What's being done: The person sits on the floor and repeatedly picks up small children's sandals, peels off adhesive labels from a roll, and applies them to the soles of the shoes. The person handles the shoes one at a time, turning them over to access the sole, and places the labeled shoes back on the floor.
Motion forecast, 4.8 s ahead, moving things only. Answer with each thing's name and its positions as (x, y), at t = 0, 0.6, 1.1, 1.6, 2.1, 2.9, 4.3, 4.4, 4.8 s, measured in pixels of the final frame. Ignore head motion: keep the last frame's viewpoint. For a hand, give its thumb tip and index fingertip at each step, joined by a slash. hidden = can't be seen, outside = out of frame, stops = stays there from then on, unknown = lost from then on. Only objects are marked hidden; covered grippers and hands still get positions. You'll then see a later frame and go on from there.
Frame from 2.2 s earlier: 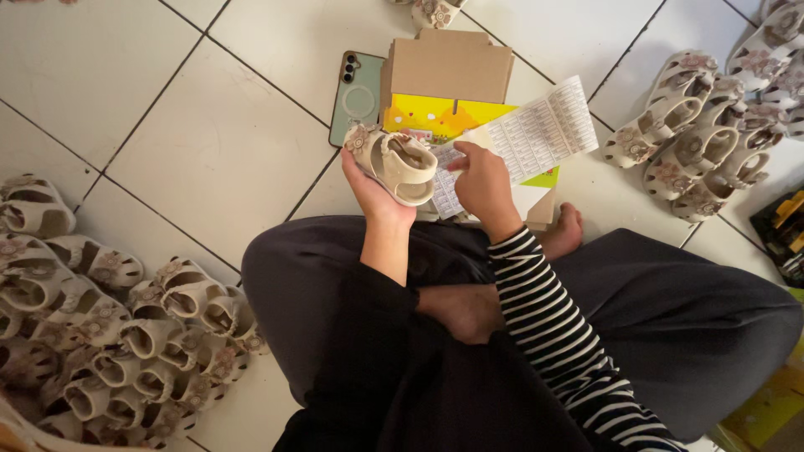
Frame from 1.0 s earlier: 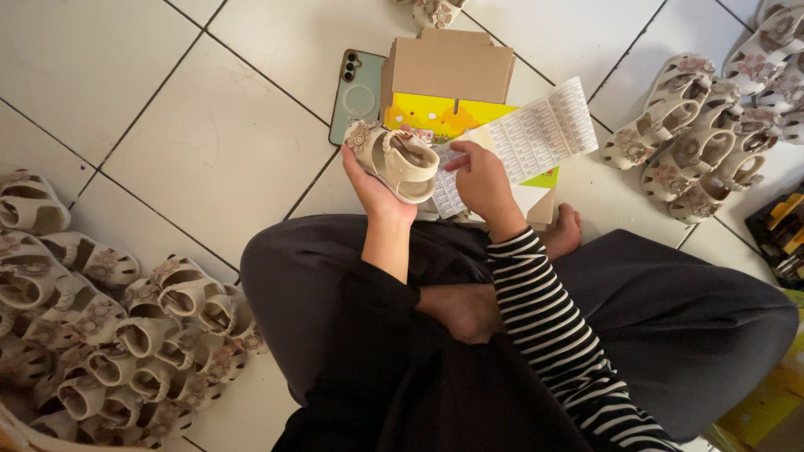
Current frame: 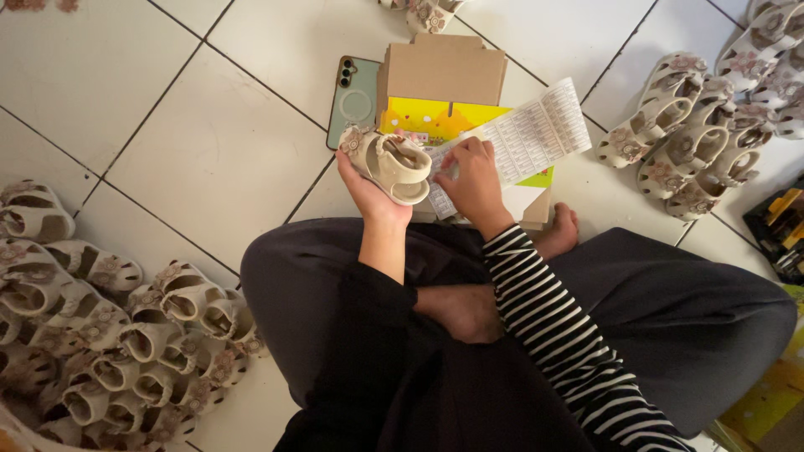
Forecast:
cream child's sandal with flowers: (387, 163) (421, 168) (426, 171) (422, 171) (417, 175) (425, 204) (470, 231) (472, 231) (509, 235)
left hand: (338, 153)/(373, 127) (371, 140)/(433, 121) (384, 147)/(428, 132) (377, 146)/(427, 131) (374, 146)/(436, 132) (407, 171)/(452, 175) (442, 213)/(468, 205) (442, 212)/(466, 205) (491, 298)/(494, 233)
right hand: (438, 180)/(447, 169) (475, 195)/(464, 174) (474, 198)/(446, 178) (470, 195)/(436, 178) (483, 189)/(484, 157) (472, 219)/(517, 148) (547, 251)/(581, 187) (550, 250)/(596, 186) (554, 258)/(590, 189)

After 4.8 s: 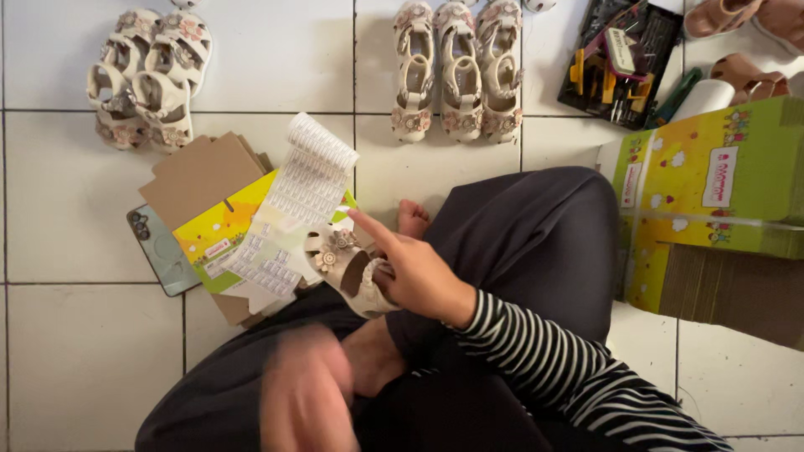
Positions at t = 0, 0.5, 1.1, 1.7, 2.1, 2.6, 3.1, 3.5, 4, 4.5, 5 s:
cream child's sandal with flowers: (350, 269) (402, 269) (394, 270) (397, 271) (399, 270) (402, 271) (424, 262) (415, 263) stops
white strip of adhesive labels: (291, 206) (291, 206) (291, 206) (291, 206) (291, 206) (291, 206) (291, 206) (291, 206) (303, 187) stops
left hand: (299, 385)/(275, 319) (413, 215)/(420, 199) (417, 210)/(421, 205) (432, 218)/(429, 208) (426, 208)/(430, 201) (408, 230)/(410, 193) (385, 322)/(367, 294) (366, 285)/(343, 261) (370, 272)/(355, 253) (370, 270)/(354, 254) (370, 273)/(348, 250)
right hand: (380, 275)/(354, 206) (406, 271)/(398, 206) (406, 272)/(392, 210) (403, 276)/(389, 212) (402, 277)/(391, 214) (404, 275)/(392, 210) (402, 245)/(395, 215) (311, 224)/(311, 217) (290, 219)/(296, 212) (292, 219)/(293, 183) (288, 220)/(290, 186)

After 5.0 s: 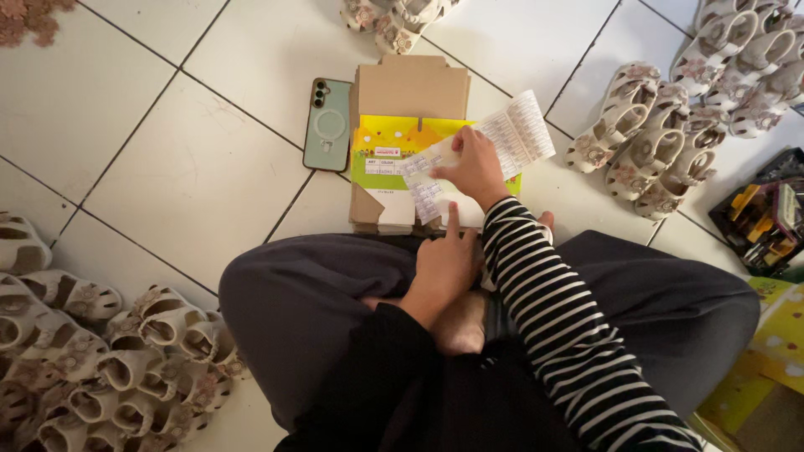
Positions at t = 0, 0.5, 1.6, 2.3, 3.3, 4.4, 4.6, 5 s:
cream child's sandal with flowers: (518, 274) (518, 274) (539, 271) (566, 238) (538, 267) (508, 281) stops
white strip of adhesive labels: (479, 153) (455, 169) stops
left hand: (477, 258)/(471, 228) (485, 253)/(473, 227) (532, 280)/(542, 258) (533, 278)/(529, 248) (515, 280)/(520, 261) (477, 300)/(497, 287) (476, 297)/(487, 286) (475, 295)/(486, 284)
right hand: (432, 173)/(456, 147) (608, 191)/(607, 181) (544, 241)/(540, 226) (600, 197)/(590, 191) (557, 219)/(549, 221) (555, 250)/(556, 237) stops

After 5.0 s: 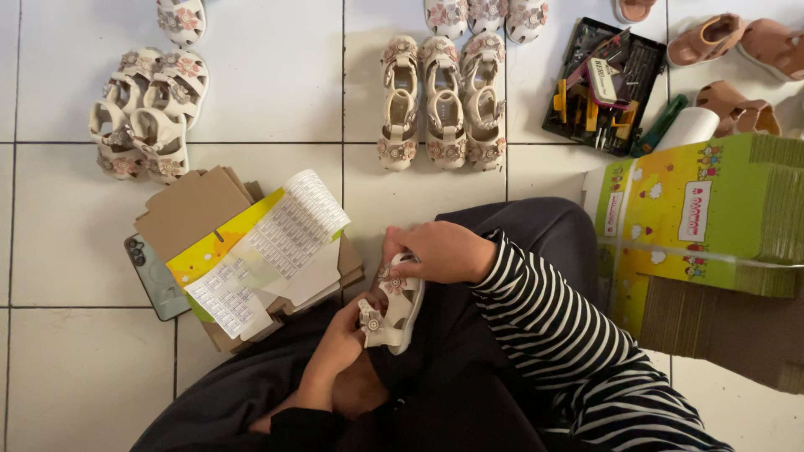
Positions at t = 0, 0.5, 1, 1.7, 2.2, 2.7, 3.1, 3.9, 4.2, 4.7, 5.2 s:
cream child's sandal with flowers: (393, 304) (393, 304) (394, 306) (395, 304) (406, 301) (399, 222) (402, 227) (369, 235) (356, 244) (345, 248) (345, 248)
left hand: (377, 331)/(378, 317) (380, 331)/(382, 316) (379, 330)/(383, 316) (380, 328)/(383, 316) (390, 324)/(397, 305) (416, 256)/(395, 234) (421, 262)/(401, 242) (364, 257)/(357, 251) (350, 262)/(344, 255) (340, 264)/(332, 258) (343, 263)/(335, 259)
right hand: (393, 274)/(393, 258) (394, 274)/(395, 247) (394, 275)/(396, 259) (395, 274)/(397, 243) (411, 269)/(411, 252) (417, 199)/(393, 174) (416, 204)/(395, 185) (399, 241)/(399, 233) (392, 242)/(396, 232) (389, 254)/(386, 234) (387, 252)/(388, 235)

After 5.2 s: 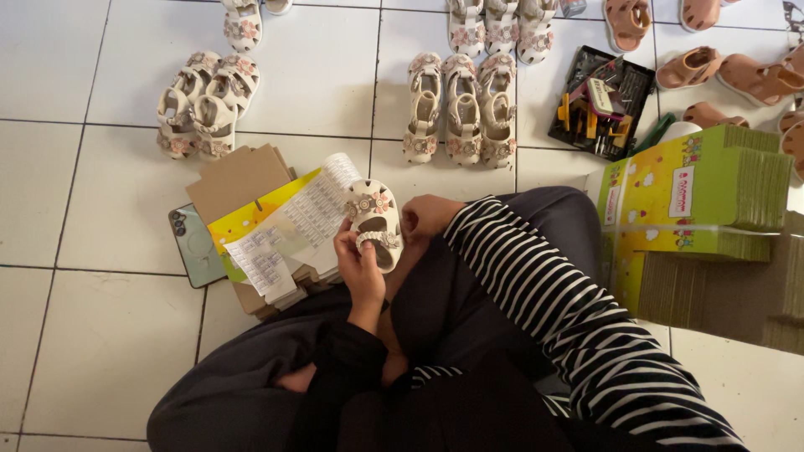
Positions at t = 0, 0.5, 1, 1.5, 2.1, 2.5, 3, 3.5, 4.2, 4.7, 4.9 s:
cream child's sandal with flowers: (373, 225) (393, 232) (395, 227) (372, 221) (96, 337) (80, 330) stops
cream child's sandal with flowers: (499, 131) (499, 131) (519, 150) (485, 127) (371, 182) (298, 257) (324, 277) stops
left hand: (368, 241)/(361, 237) (386, 246)/(379, 243) (390, 244)/(383, 239) (390, 250)/(365, 239) (123, 327)/(74, 341) (264, 270)/(308, 228) (282, 282)/(330, 241) (285, 278)/(329, 243) (291, 273)/(329, 243) stops
right hand: (406, 239)/(407, 226) (507, 141)/(499, 110) (510, 146)/(526, 142) (501, 115)/(504, 136) (408, 170)/(395, 186) (360, 271)/(335, 280) (340, 281)/(331, 270) (336, 279)/(329, 281) stops

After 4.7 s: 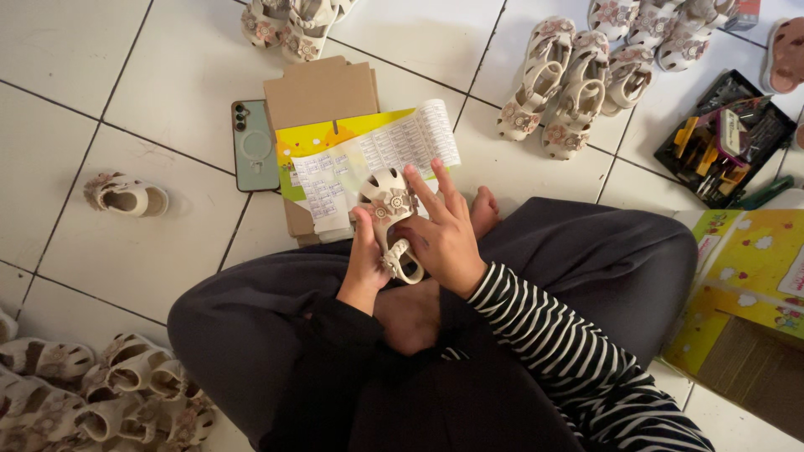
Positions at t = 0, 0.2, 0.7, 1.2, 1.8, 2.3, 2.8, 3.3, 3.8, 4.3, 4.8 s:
cream child's sandal with flowers: (392, 225) (391, 225) (389, 223) (390, 225) (390, 225) (393, 224) (397, 225) (394, 230) (390, 232) (217, 206) (209, 208)
left hand: (351, 207)/(397, 189) (351, 206)/(394, 189) (348, 204)/(393, 186) (349, 204)/(394, 189) (349, 205)/(389, 189) (356, 203)/(398, 191) (359, 203)/(401, 192) (353, 211)/(396, 190) (344, 218)/(394, 190) (154, 237)/(201, 181) (153, 228)/(196, 180)
right hand: (402, 232)/(402, 228) (404, 234)/(399, 232) (398, 231)/(399, 225) (403, 232)/(396, 226) (402, 235)/(397, 228) (405, 234)/(402, 227) (407, 233)/(404, 227) (407, 238)/(401, 236) (401, 245)/(404, 237) (430, 200)/(424, 193) (371, 186)/(375, 183)

